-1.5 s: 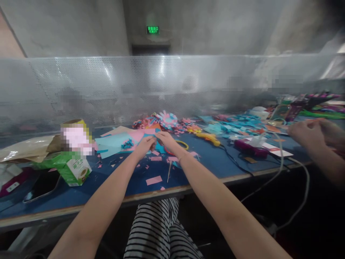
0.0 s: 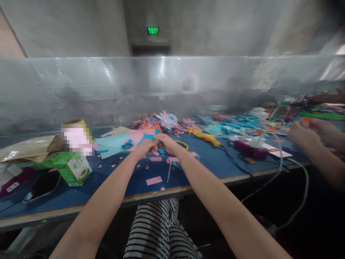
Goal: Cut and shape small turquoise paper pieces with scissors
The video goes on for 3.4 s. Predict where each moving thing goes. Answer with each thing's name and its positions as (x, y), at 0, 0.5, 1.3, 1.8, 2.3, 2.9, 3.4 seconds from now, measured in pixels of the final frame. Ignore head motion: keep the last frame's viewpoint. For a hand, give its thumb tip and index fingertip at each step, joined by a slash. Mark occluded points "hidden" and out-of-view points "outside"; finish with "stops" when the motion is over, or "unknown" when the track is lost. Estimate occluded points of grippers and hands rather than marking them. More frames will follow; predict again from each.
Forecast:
small turquoise paper piece: (150, 137) (150, 137) (150, 135) (152, 138) (146, 138) (139, 139) (141, 139)
left hand: (160, 139)/(156, 149) (158, 137)/(155, 148) (155, 137)/(153, 143) (151, 133)/(152, 141) unknown
right hand: (153, 136)/(157, 141) (154, 137)/(156, 141) (155, 136)/(158, 141) (157, 138)/(154, 139) (135, 165)/(130, 156) (123, 209)/(118, 183) (150, 164)/(144, 163)

